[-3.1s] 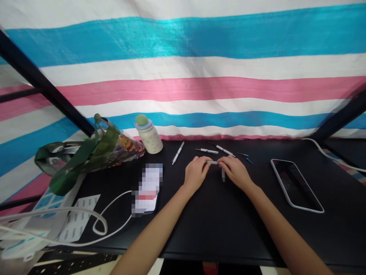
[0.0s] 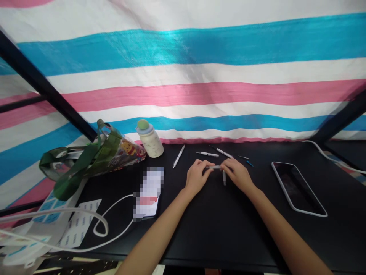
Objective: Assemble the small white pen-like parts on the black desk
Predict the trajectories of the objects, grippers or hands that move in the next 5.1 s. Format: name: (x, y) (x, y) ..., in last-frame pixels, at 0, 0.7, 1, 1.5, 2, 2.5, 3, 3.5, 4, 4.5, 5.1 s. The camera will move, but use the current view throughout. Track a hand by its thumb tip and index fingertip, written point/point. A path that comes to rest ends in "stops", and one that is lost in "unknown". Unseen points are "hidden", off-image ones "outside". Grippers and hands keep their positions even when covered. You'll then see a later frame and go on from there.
gray translucent pen barrel: (216, 167) (216, 167) (216, 167) (212, 172) (212, 174) (217, 177) (220, 177) (220, 176) (224, 176) stops
gray translucent pen barrel: (224, 177) (224, 177) (224, 177) (224, 177) (225, 177) (225, 177) (225, 176) (217, 169) (216, 167) stops
left hand: (212, 170)/(214, 166) (212, 169)/(214, 167) (214, 171)/(214, 168) (213, 175)/(217, 173) (218, 177)/(217, 176) (216, 174)/(219, 174) (216, 174)/(221, 174) (217, 173)/(217, 169) (212, 168)/(215, 167) stops
right hand: (221, 166)/(222, 171) (222, 166)/(222, 172) (221, 165)/(223, 172) (222, 166)/(221, 167) (220, 173)/(222, 172) (222, 169)/(220, 169) (221, 169)/(219, 168) (220, 165)/(222, 163) (221, 165)/(222, 172) (220, 166)/(218, 166) (220, 167)/(217, 166)

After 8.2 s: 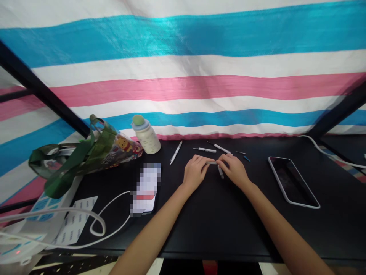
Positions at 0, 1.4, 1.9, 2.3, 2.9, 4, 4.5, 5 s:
gray translucent pen barrel: (221, 172) (221, 172) (221, 172) (221, 172) (221, 172) (218, 165) (213, 164) (213, 161)
gray translucent pen barrel: (212, 162) (211, 163) (213, 162) (212, 161) (213, 164) (211, 173) (217, 171) (219, 171)
left hand: (209, 165)/(214, 162) (210, 164)/(213, 163) (211, 164)/(213, 162) (209, 164)/(211, 162) (213, 167)/(213, 165) (210, 170)/(212, 169) (214, 169)/(214, 165) (208, 163)/(211, 163)

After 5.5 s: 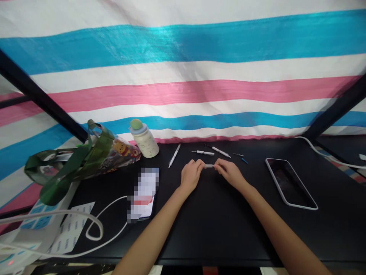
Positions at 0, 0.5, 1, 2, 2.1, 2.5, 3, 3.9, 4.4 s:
left hand: (204, 164)/(205, 168) (205, 164)/(207, 164) (205, 165)/(208, 164) (206, 166)/(208, 164) stops

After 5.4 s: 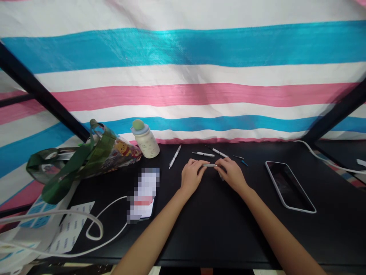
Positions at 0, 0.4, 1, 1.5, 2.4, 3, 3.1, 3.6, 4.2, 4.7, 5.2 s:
gray translucent pen barrel: (210, 165) (210, 166) (211, 167) (213, 170) (206, 171) (210, 175) (213, 176) (222, 177) stops
gray translucent pen barrel: (221, 175) (221, 175) (221, 175) (221, 175) (218, 169) (215, 167) (213, 167) (212, 165) (211, 166) stops
left hand: (206, 167)/(210, 164) (207, 168)/(210, 165) (209, 170)/(211, 166) (210, 173)/(211, 169) (207, 176)/(210, 170) (205, 168)/(207, 166) (209, 170)/(209, 167) (208, 168)/(209, 168) (206, 166)/(207, 172) (202, 163)/(201, 175) (204, 164)/(204, 175)
right hand: (216, 167)/(216, 168) (216, 166)/(215, 167) (216, 166)/(217, 170) (216, 166)/(220, 175) (216, 170)/(217, 168) (218, 165)/(217, 163) (217, 165)/(217, 163) (218, 162)/(217, 167) (216, 164)/(220, 173) (213, 169)/(215, 175) (214, 167)/(217, 175)

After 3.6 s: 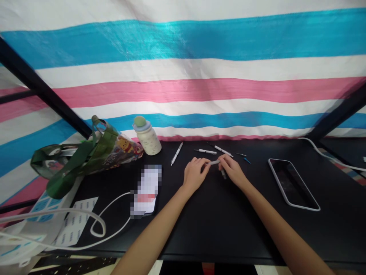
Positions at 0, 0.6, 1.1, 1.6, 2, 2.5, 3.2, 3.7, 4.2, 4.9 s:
left hand: (210, 165)/(211, 165) (208, 163)/(209, 169) (204, 160)/(203, 172) (207, 161)/(206, 172) (205, 160)/(206, 170) (206, 161)/(207, 170) stops
right hand: (220, 159)/(219, 164) (219, 161)/(222, 170) (215, 166)/(217, 172) (216, 163)/(219, 172) (216, 164)/(216, 166) (217, 163)/(217, 166) (219, 162)/(218, 168) (216, 166)/(216, 165) stops

